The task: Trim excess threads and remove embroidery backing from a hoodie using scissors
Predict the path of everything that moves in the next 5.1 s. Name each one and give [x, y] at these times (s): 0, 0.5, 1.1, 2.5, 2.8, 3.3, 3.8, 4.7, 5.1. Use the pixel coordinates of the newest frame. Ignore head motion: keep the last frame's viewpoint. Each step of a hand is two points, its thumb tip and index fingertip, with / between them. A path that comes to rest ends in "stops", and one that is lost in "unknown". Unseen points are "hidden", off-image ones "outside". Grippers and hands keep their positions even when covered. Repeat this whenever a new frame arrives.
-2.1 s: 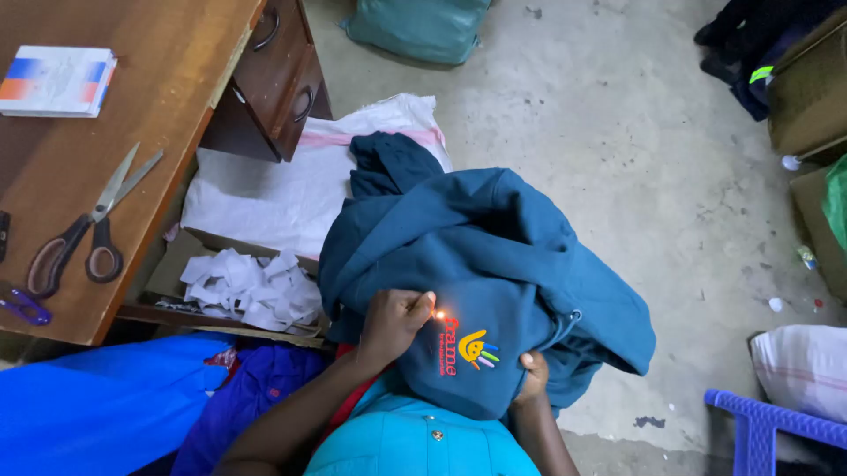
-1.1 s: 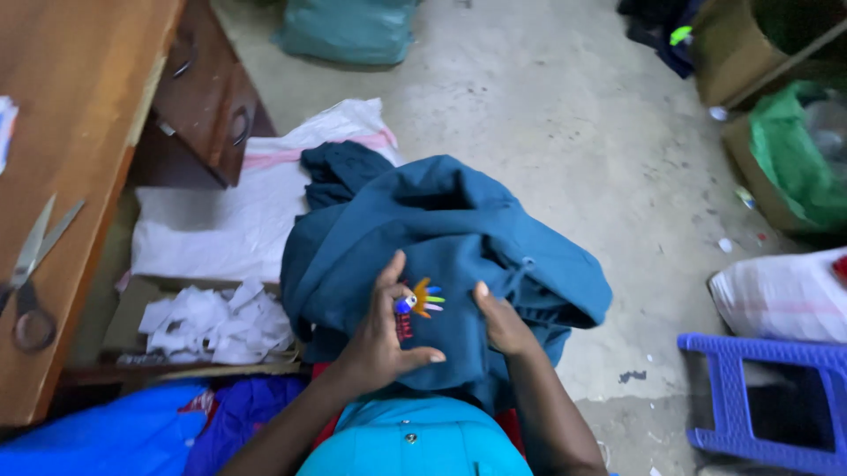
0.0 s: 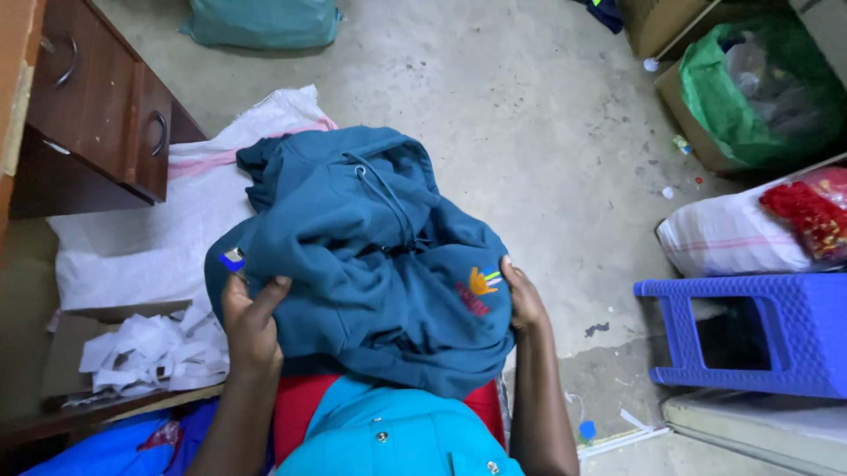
teal hoodie with colourful hand logo: [364, 271] [377, 288] [352, 261] [372, 272] [380, 296] [387, 288] [377, 291] [412, 216] [423, 229]
teal hoodie with white lettering: [265, 161] [265, 161] [265, 161] [265, 161] [265, 161] [265, 161] [265, 161] [298, 138] [306, 151]
blue lighter: [233, 262] [409, 353] hidden [263, 242] [362, 248] [370, 311] [358, 363] [333, 199] [319, 148]
left hand: [291, 280]/[270, 261] [418, 388]/[420, 354] [431, 343]/[445, 340] [281, 239]/[286, 247] [378, 280]/[383, 231] [381, 316]/[398, 303] [383, 358]/[391, 347] [333, 200]/[334, 198] [326, 144]/[329, 142]
right hand: [474, 268]/[482, 282] [522, 281]/[541, 274] [330, 247]/[338, 233] [431, 336]/[454, 345] [426, 368]/[444, 370] [402, 355]/[395, 353] [407, 279]/[427, 279] [368, 226]/[373, 237] [390, 240]/[390, 248]

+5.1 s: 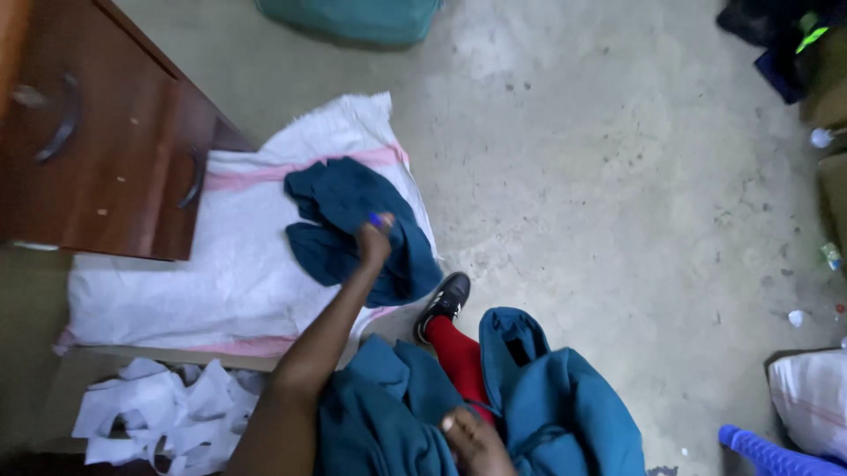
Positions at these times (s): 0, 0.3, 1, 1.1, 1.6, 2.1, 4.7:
teal hoodie with colourful hand logo: [490, 403] [454, 427] outside stops
teal hoodie with white lettering: [360, 227] [314, 221] outside outside outside outside outside
blue lighter: [376, 221] [276, 276] outside outside outside outside outside
left hand: [387, 218]/[390, 214] [346, 274]/[355, 248] outside outside outside outside outside
right hand: [444, 419]/[440, 426] [417, 363]/[421, 352] [416, 364]/[400, 361] [414, 388]/[396, 369] [382, 363]/[371, 338] outside outside

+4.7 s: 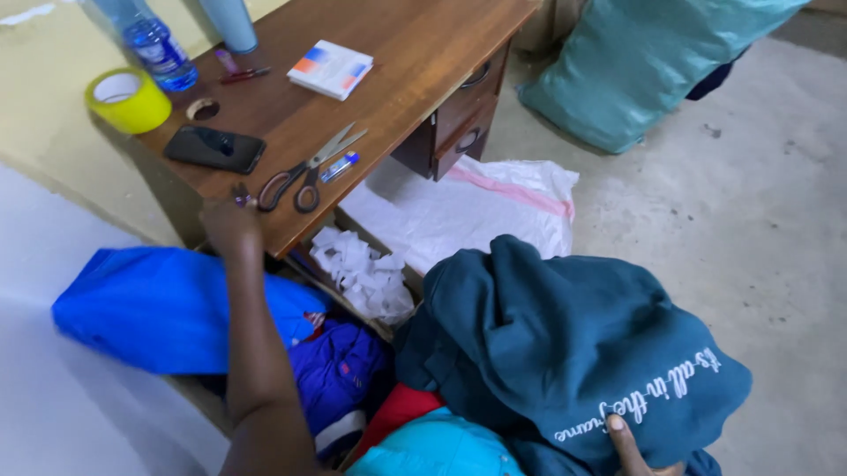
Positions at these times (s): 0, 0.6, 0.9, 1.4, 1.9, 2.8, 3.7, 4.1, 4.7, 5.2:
teal hoodie with white lettering: [582, 350] [573, 348] [594, 350] [600, 358] [595, 355] [593, 352] [610, 351] stops
purple thread snips: [242, 196] [406, 285] [586, 382] [582, 382] [591, 386] [590, 380] [601, 378] [611, 382] [614, 379] [635, 406]
left hand: [251, 199]/[228, 209] [434, 279]/[448, 285] [577, 405]/[617, 405] [574, 400]/[608, 398] [587, 406]/[612, 396] [587, 396]/[609, 392] [603, 408]/[625, 394] [606, 401]/[635, 391] [613, 401]/[636, 390] [623, 405]/[645, 399]
right hand: [606, 404]/[681, 424] [620, 426]/[642, 407] [645, 440]/[648, 409] [643, 446]/[644, 413] [635, 445]/[644, 424] [627, 443]/[639, 423] [671, 409]/[670, 427] [665, 433]/[657, 409] [658, 435]/[654, 408] [657, 440]/[652, 413]

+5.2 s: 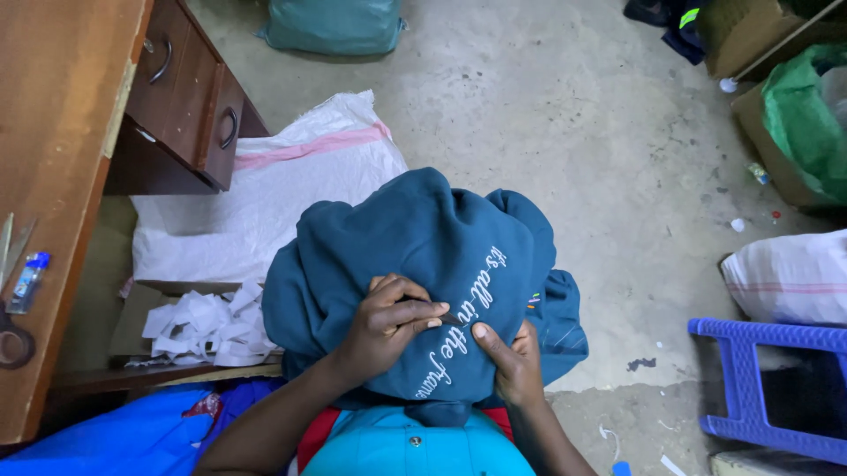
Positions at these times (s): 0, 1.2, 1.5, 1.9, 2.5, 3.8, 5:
purple thread snips: [443, 316] [440, 292] [452, 307] [429, 360] [432, 354] [438, 345] [438, 347]
left hand: [439, 319]/[445, 306] [444, 305]/[455, 287] [442, 310]/[450, 290] [448, 370]/[439, 339] [445, 361]/[438, 329] [446, 355]/[441, 328] [451, 357]/[446, 325]
right hand: [478, 326]/[473, 300] [469, 336]/[472, 315] [472, 334]/[475, 307] [472, 345]/[480, 334] [464, 348]/[472, 327] [462, 349]/[471, 335] [506, 322]/[487, 298]

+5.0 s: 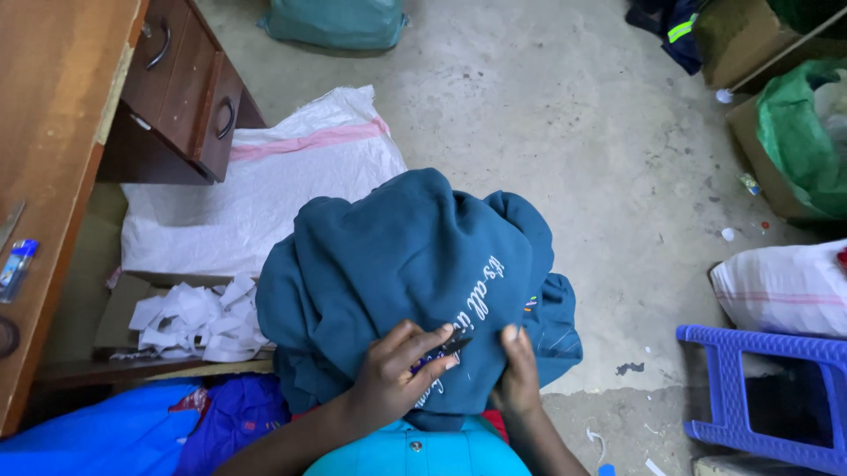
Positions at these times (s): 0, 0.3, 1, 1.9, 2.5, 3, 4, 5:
purple thread snips: [441, 350] [453, 361] [442, 313] [453, 312] [462, 307] [460, 311] [460, 306] [464, 302]
left hand: [453, 361]/[450, 328] [453, 375]/[459, 346] [437, 324]/[451, 303] [446, 315]/[454, 303] [455, 315]/[467, 296] [455, 313]/[463, 302] [455, 312]/[464, 289] [455, 308]/[466, 293]
right hand: [509, 326]/[489, 301] [503, 294]/[498, 276] [489, 318]/[475, 310] [486, 322]/[475, 311] [481, 326]/[484, 303] [473, 331]/[478, 308] [488, 319]/[486, 299] [485, 324]/[480, 315]

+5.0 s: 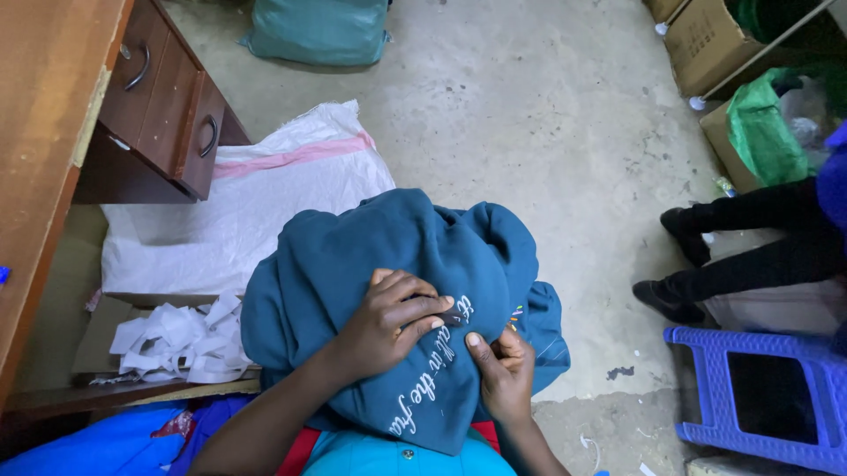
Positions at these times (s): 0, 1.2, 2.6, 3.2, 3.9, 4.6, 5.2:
teal hoodie with white lettering: [390, 294] [390, 294] [388, 298] [386, 296] [364, 294] [408, 262] [393, 299]
purple thread snips: [449, 313] [436, 336] [450, 328] [435, 326] hidden hidden hidden
left hand: [440, 320]/[450, 305] [447, 342]/[447, 310] [448, 342]/[452, 321] [443, 335]/[447, 313] [351, 354]/[349, 337] [291, 65]/[314, 42] [373, 315]/[348, 272]
right hand: [471, 335]/[466, 325] [466, 342]/[462, 326] [464, 344]/[461, 328] [469, 339]/[465, 320] [420, 199]/[428, 208] [568, 268]/[554, 261] [467, 324]/[493, 269]

